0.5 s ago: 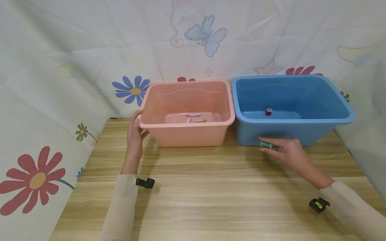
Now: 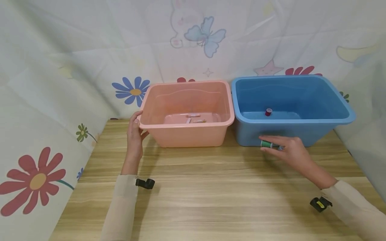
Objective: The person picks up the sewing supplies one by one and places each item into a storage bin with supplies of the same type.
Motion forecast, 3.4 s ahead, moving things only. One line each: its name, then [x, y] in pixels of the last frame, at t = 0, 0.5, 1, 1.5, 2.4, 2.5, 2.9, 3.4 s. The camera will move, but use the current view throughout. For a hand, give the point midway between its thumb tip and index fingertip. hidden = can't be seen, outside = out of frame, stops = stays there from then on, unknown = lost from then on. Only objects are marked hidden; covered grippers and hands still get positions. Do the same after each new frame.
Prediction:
green thread spool: [266, 144] [266, 142] [268, 138] [271, 128] [284, 95] [284, 92] [282, 84] [277, 81]
right hand: [257, 144] [257, 143] [258, 139] [261, 129] [273, 98] [272, 96] [272, 89] [267, 87]

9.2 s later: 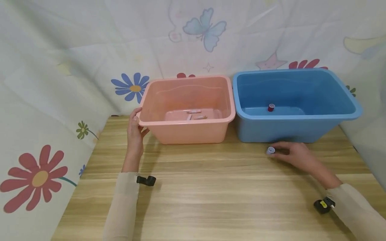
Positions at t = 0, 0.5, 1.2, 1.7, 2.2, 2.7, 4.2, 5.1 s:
light blue thread spool: [271, 151] [268, 156] [271, 151] [268, 149] [264, 146] [263, 143] [271, 131] [279, 113]
right hand: [265, 150] [257, 153] [261, 151] [258, 149] [254, 147] [253, 143] [260, 134] [268, 117]

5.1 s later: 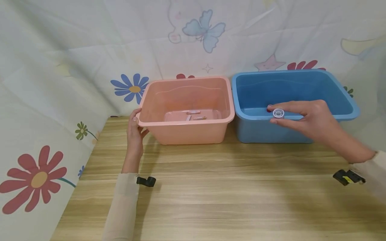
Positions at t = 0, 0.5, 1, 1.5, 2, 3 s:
light blue thread spool: [278, 113] [281, 107] [282, 99] [283, 97] [281, 88] [275, 66]
right hand: [267, 117] [269, 112] [270, 103] [272, 101] [271, 94] [268, 69]

